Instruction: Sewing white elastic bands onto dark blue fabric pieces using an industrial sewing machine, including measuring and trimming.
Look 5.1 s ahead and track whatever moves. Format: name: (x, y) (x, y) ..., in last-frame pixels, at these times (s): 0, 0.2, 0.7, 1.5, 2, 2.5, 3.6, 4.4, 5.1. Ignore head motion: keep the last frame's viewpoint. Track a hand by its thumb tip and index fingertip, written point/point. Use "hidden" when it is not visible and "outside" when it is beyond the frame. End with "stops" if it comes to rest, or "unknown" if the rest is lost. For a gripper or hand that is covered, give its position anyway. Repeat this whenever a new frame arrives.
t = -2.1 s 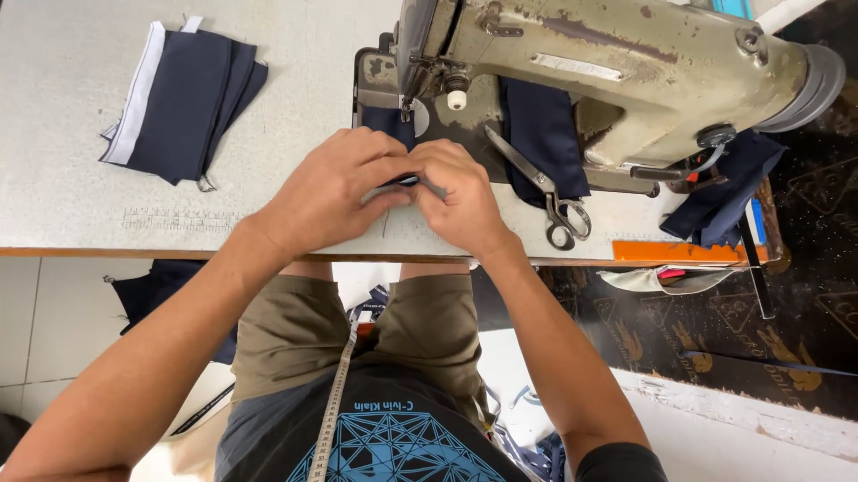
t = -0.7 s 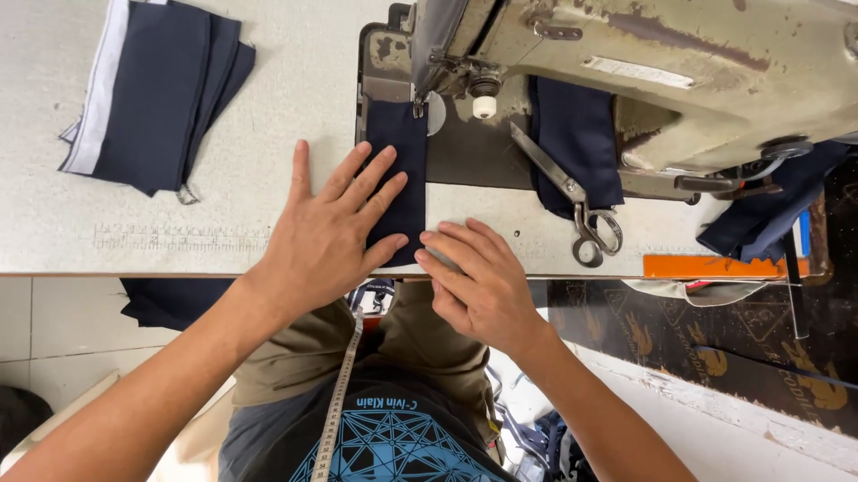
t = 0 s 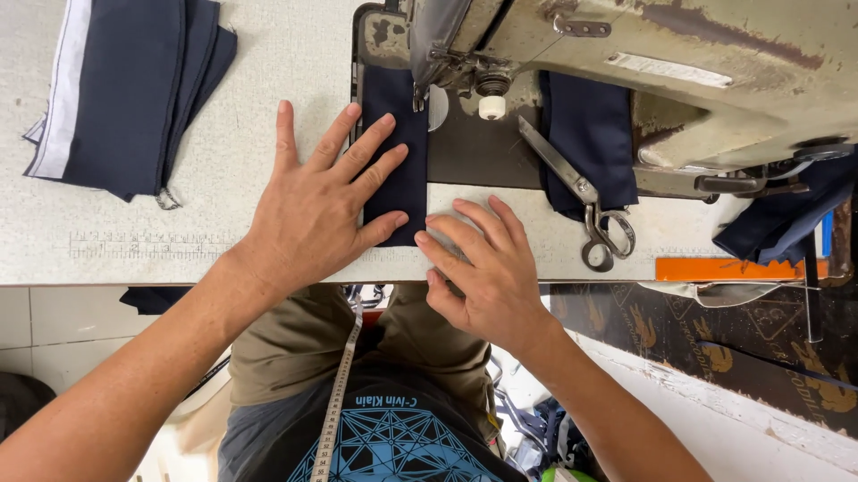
navy fabric piece with white band: (397, 158) (396, 154) (395, 133) (394, 91) (389, 65) (388, 43) (387, 23) stops
navy fabric piece with white band: (110, 94) (110, 94) (110, 94) (110, 94) (110, 94) (110, 94) (307, 193) (400, 265) (389, 312)
left hand: (409, 219)/(406, 146) (408, 214)/(405, 142) (409, 195)/(406, 122) (407, 151)/(404, 79) (406, 122)/(405, 50) (403, 91)/(404, 19) (284, 227)/(306, 232) (413, 323)/(412, 320) (399, 293)/(401, 287)
right hand: (433, 267)/(421, 243) (434, 263)/(421, 239) (435, 243)/(422, 219) (439, 203)/(422, 174) (437, 176)/(421, 145) (438, 155)/(428, 118) (432, 237)/(350, 229) (431, 269)/(409, 286) (429, 262)/(409, 276)

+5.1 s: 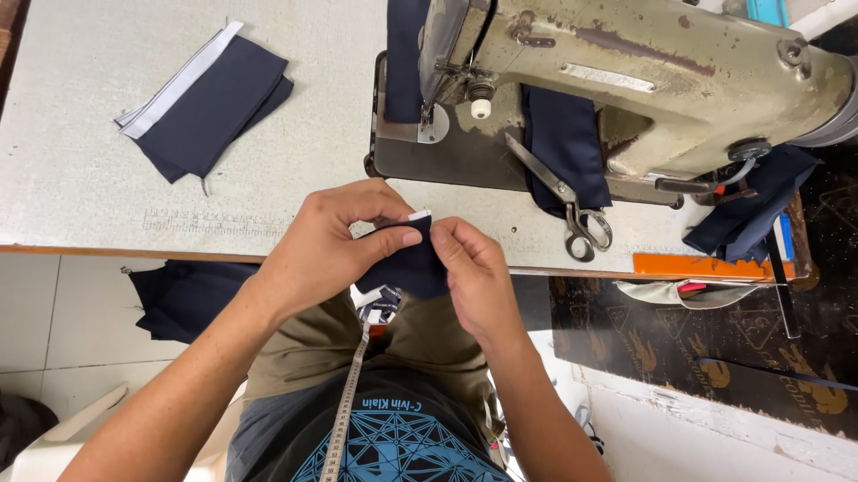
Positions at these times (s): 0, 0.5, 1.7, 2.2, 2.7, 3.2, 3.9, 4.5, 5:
navy fabric piece with white band: (406, 256) (401, 258) (407, 216) (408, 182) (411, 178) (412, 176) (411, 161) (414, 166) (409, 158)
left hand: (415, 231)/(417, 225) (423, 217)/(418, 191) (416, 190)/(412, 164) (418, 160)/(414, 135) (420, 158)/(416, 132) (419, 153)/(417, 126) (430, 208)/(432, 191) (427, 214)/(420, 215) (454, 204)/(464, 166)
right hand: (438, 226)/(421, 237) (422, 245)/(414, 249) (410, 208)/(421, 176) (417, 174)/(429, 143) (420, 171)/(430, 139) (420, 165)/(428, 134) (425, 199)/(426, 194) (445, 208)/(433, 211) (427, 248)/(422, 243)

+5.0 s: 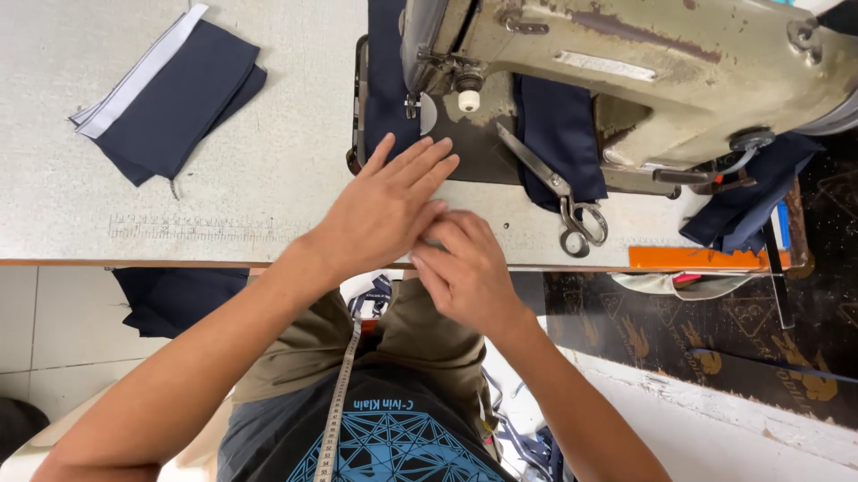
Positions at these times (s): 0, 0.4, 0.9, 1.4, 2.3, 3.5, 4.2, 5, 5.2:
navy fabric piece with white band: (390, 155) (393, 164) (396, 161) (395, 138) (395, 100) (386, 47) stops
navy fabric piece with white band: (169, 94) (169, 94) (169, 94) (169, 94) (169, 94) (169, 94) (165, 66) (280, 234) (281, 239)
large metal scissors: (559, 187) (559, 187) (559, 187) (559, 187) (559, 187) (559, 187) (553, 183) (398, 272) (392, 258)
left hand: (440, 203)/(450, 162) (419, 205)/(420, 152) (407, 209)/(403, 146) (408, 188)/(402, 125) (404, 143)/(400, 81) (311, 99)/(302, 66) (146, 75)/(128, 65) (262, 215)/(270, 193) (261, 219)/(270, 197)
right hand: (412, 251)/(407, 245) (423, 263)/(408, 236) (423, 254)/(413, 226) (415, 241)/(414, 204) (417, 198)/(415, 159) (424, 206)/(425, 165) (545, 221)/(552, 186) (421, 314)/(403, 272) (408, 299)/(383, 247)

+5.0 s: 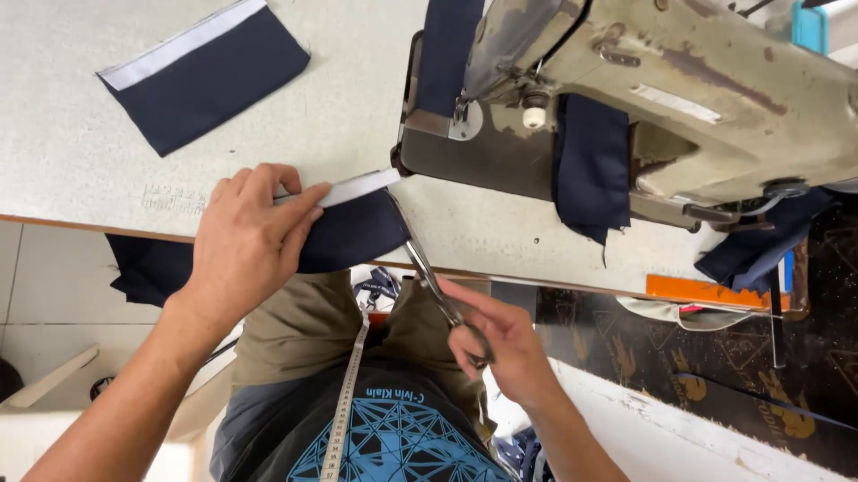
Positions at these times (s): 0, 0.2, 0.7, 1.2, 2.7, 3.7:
navy fabric piece with white band: (326, 229) (326, 234) (320, 234) (426, 228) (443, 252) (428, 212)
large metal scissors: (429, 277) (424, 263) (521, 223) (588, 199) stops
left hand: (314, 208)/(324, 187) (311, 212)/(324, 191) (308, 212)/(307, 184) (439, 263)/(438, 267) (473, 211)/(474, 179) (457, 197)/(456, 161)
right hand: (460, 325)/(445, 282) (446, 309)/(430, 254) (507, 282)/(525, 238) (458, 227)/(450, 221) (475, 228)/(464, 226) (455, 218)/(462, 187)

